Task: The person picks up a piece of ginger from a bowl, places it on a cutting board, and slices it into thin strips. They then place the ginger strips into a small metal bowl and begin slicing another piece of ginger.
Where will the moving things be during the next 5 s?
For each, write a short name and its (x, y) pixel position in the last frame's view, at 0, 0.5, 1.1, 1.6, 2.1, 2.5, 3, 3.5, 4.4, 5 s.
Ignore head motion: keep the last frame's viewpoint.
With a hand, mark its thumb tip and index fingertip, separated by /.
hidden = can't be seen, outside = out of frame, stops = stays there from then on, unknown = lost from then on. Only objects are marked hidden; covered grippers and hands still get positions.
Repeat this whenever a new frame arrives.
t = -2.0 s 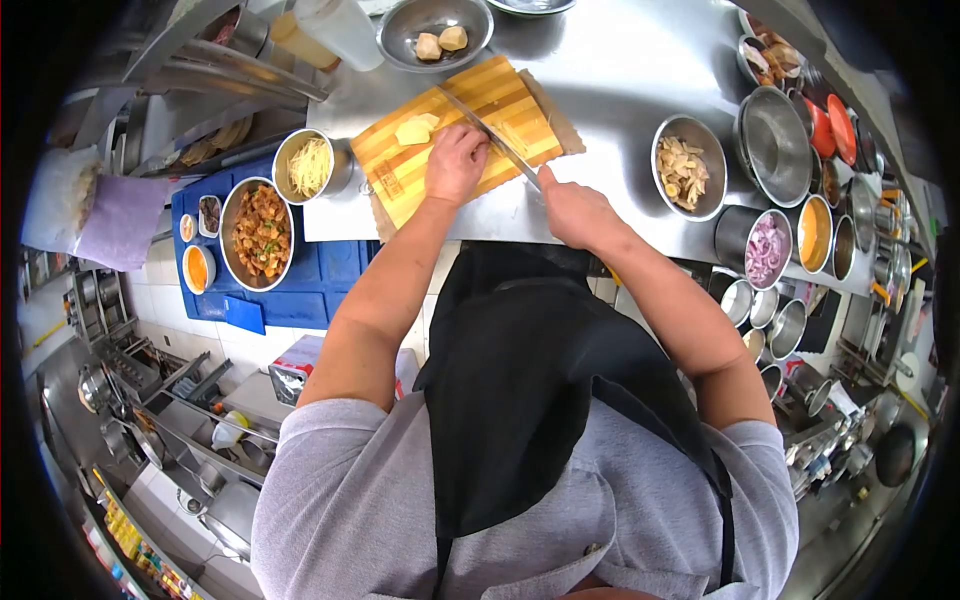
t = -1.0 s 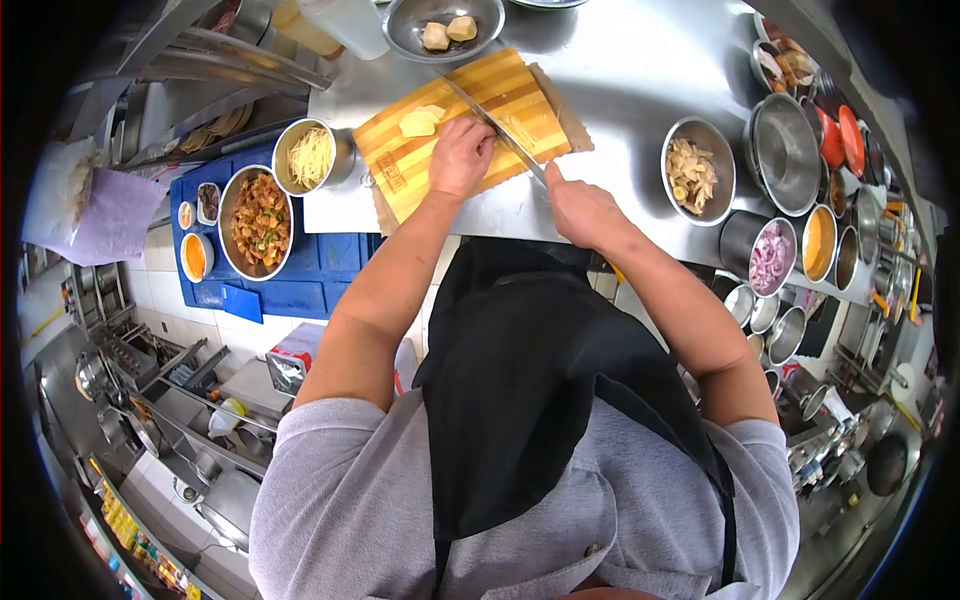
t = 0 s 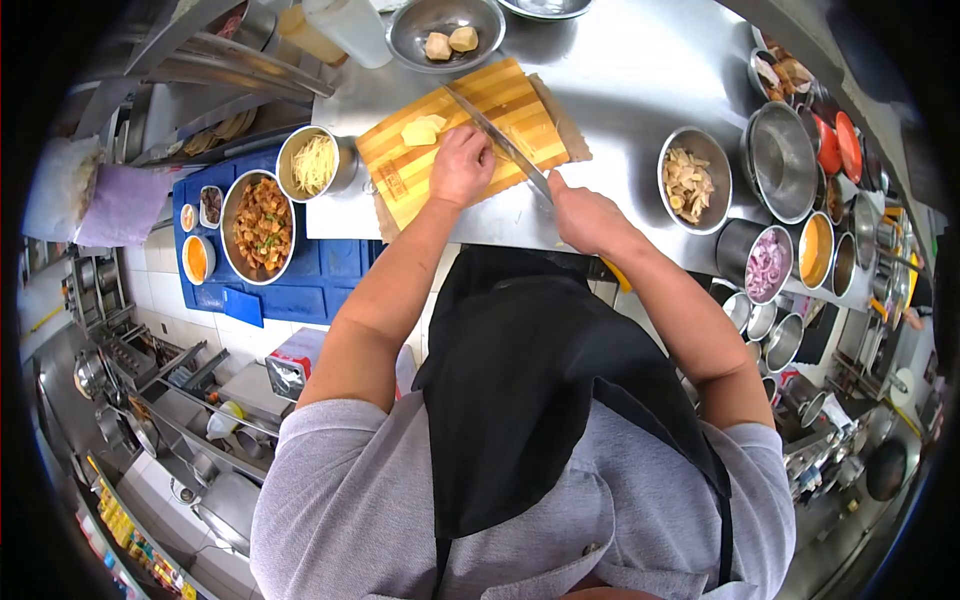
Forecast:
large knife with yellow handle: (533, 174) (532, 174) (528, 179) (525, 178) (525, 172) (520, 172) (561, 171) (544, 180) (608, 229) (503, 200)
bunch of thin ginger strips: (513, 141) (513, 142) (512, 142) (512, 144) (513, 143) (513, 142) (505, 146) (521, 153) (419, 129) (342, 120)
left hand: (486, 151)/(485, 149) (489, 149)/(487, 142) (489, 149)/(488, 145) (489, 150)/(488, 146) (490, 148)/(489, 144) (487, 147)/(486, 144) (451, 142)/(452, 126) (512, 164)/(529, 157) (545, 144)/(515, 125) (361, 126)/(336, 111)
right hand: (572, 213)/(562, 185) (571, 215)/(563, 192) (565, 219)/(558, 199) (563, 224)/(555, 203) (565, 218)/(557, 196) (553, 216)/(548, 190) (589, 227)/(586, 202) (579, 231)/(583, 197) (639, 258)/(625, 256) (533, 216)/(520, 219)

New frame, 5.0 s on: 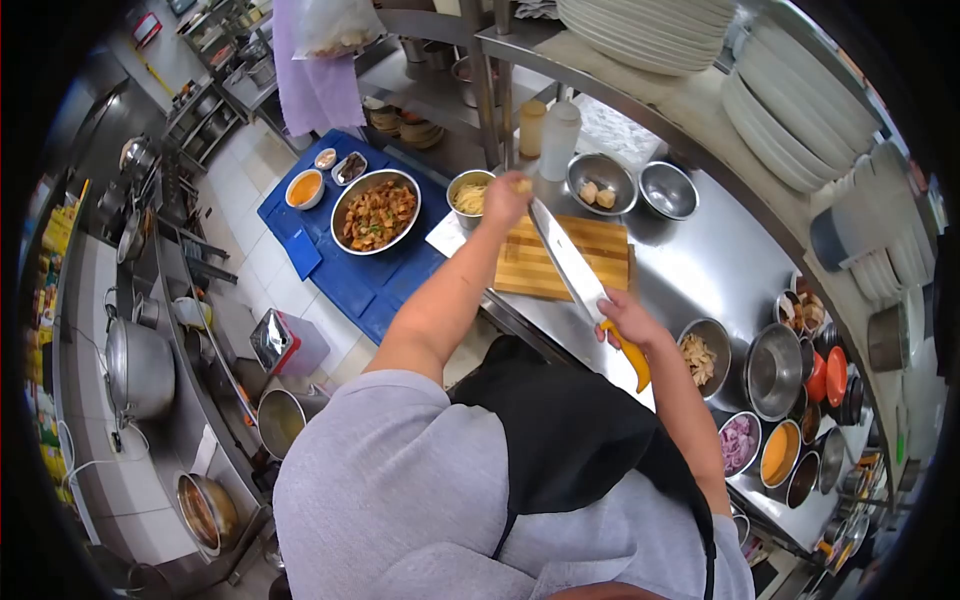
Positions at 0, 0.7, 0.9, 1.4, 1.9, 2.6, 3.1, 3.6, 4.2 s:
large knife with yellow handle: (586, 286) (651, 326) (651, 337) (662, 350) (663, 367) (679, 385) (680, 379) (682, 370) (677, 362)
bunch of thin ginger strips: (523, 186) (481, 196) stops
left hand: (533, 197)/(526, 179) (473, 165)/(472, 157) (475, 202)/(480, 201) (463, 156)/(466, 151) (609, 257)/(617, 243) (626, 269)/(625, 261) (632, 282)/(629, 274) (610, 263)/(610, 260) (583, 279)/(590, 272)
right hand: (599, 304)/(588, 306) (656, 351)/(648, 347) (654, 363)/(648, 360) (662, 374)/(657, 373) (664, 393)/(659, 390) (676, 417)/(671, 416) (677, 409)/(670, 403) (674, 405)/(669, 403) (674, 392)/(668, 385)

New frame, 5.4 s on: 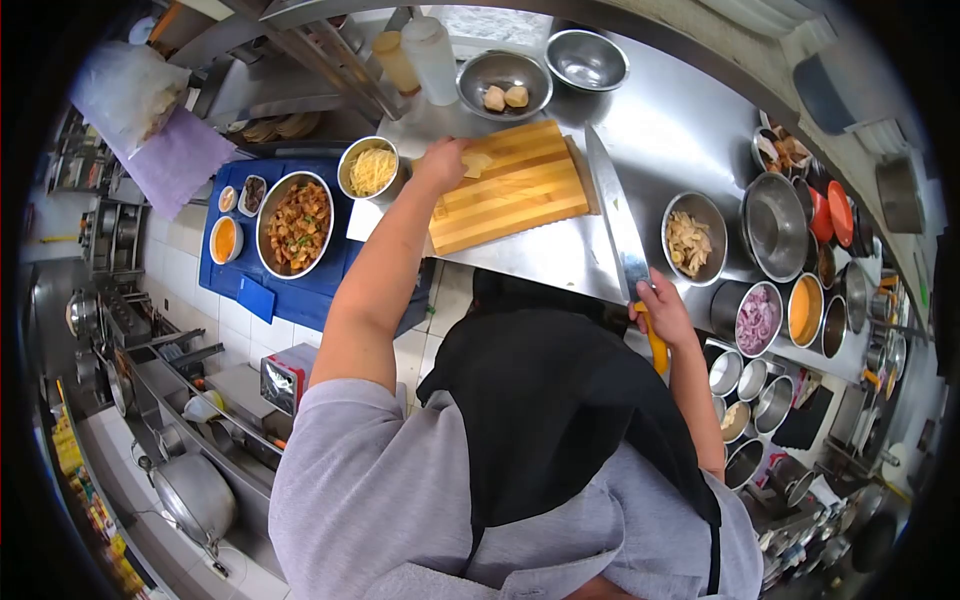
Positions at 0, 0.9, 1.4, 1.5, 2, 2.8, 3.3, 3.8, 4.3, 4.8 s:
large knife with yellow handle: (629, 246) (645, 269) (618, 271) (611, 268) (600, 256) (601, 254) (603, 242) (600, 249) (584, 232) (570, 216)
stack of ginger slices: (474, 163) (518, 164) (523, 189) (526, 193) (537, 196) (539, 198) (531, 192) (540, 192) stops
left hand: (463, 163)/(469, 143) (519, 177)/(513, 157) (514, 199)/(523, 174) (518, 206)/(528, 180) (530, 204)/(543, 185) (534, 208)/(545, 189) (515, 209)/(514, 184) (531, 190)/(541, 176) (536, 194)/(542, 187) (536, 192)/(540, 189)
right hand: (637, 283)/(631, 283) (650, 304)/(645, 304) (631, 305)/(631, 306) (626, 304)/(630, 305) (611, 289)/(619, 283) (613, 286)/(620, 285) (616, 273)/(623, 266) (615, 284)/(620, 276) (607, 272)/(609, 261) (599, 264)/(596, 248)

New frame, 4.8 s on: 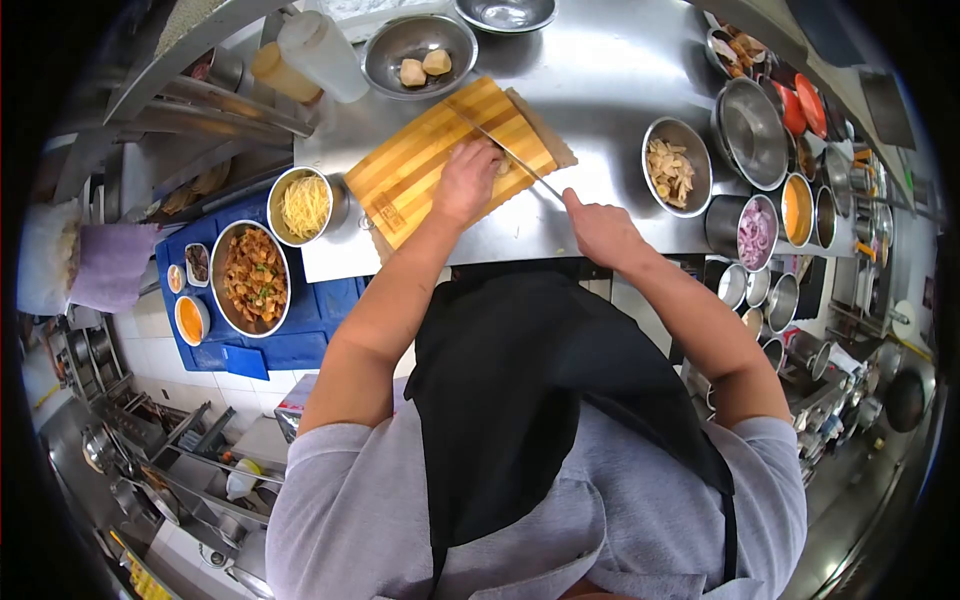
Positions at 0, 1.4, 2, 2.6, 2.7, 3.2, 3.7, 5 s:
large knife with yellow handle: (540, 181) (536, 183) (538, 180) (609, 225) (608, 223) (615, 217) (605, 224) (603, 214)
striped wooden cutting board: (450, 162) (450, 162) (447, 168) (512, 197) stops
brown cloth mat: (552, 138) (552, 138) (546, 135) (605, 174) stops
stack of ginger slices: (502, 165) (499, 165) (555, 196) (555, 196) (555, 196) (564, 203) stops
left hand: (494, 165)/(498, 161) (495, 165)/(497, 158) (419, 133)/(413, 118) (498, 164)/(488, 147) (496, 162)/(487, 144) (568, 203)/(571, 198) stops
right hand: (587, 226)/(579, 209) (580, 232)/(569, 209) (579, 217)/(568, 198) (645, 262)/(638, 246) (643, 259)/(637, 244) (652, 258)/(644, 237) (640, 266)/(634, 248) (642, 254)/(632, 231)

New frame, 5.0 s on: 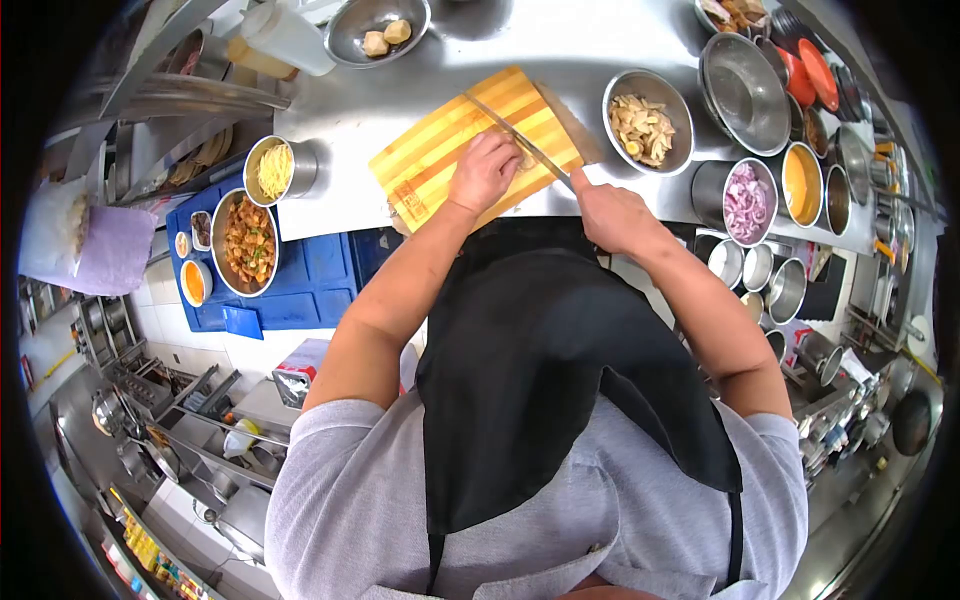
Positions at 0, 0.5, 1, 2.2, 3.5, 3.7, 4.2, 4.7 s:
large knife with yellow handle: (554, 168) (555, 170) (546, 170) (541, 168) (537, 162) (540, 167) (537, 158) (535, 160)
left hand: (517, 158)/(517, 153) (514, 157)/(516, 152) (513, 156)/(515, 151) (511, 154)/(511, 150) (500, 148)/(502, 144) stops
right hand: (598, 211)/(588, 187) (598, 215)/(589, 192) (586, 214)/(578, 192) (578, 211)/(570, 188) (576, 203)/(568, 182) (581, 210)/(572, 187) (582, 202)/(572, 182) (579, 211)/(569, 188)

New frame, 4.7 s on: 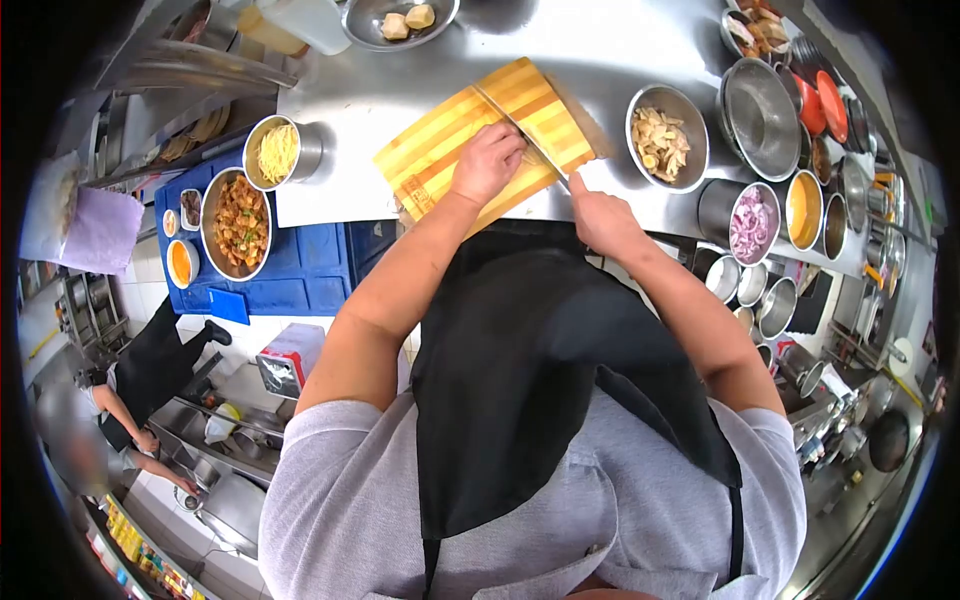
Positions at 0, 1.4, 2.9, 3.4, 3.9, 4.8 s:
right hand: (593, 220)/(585, 196) (593, 206)/(581, 178) (584, 206)/(575, 186) (587, 202)/(577, 176) stops

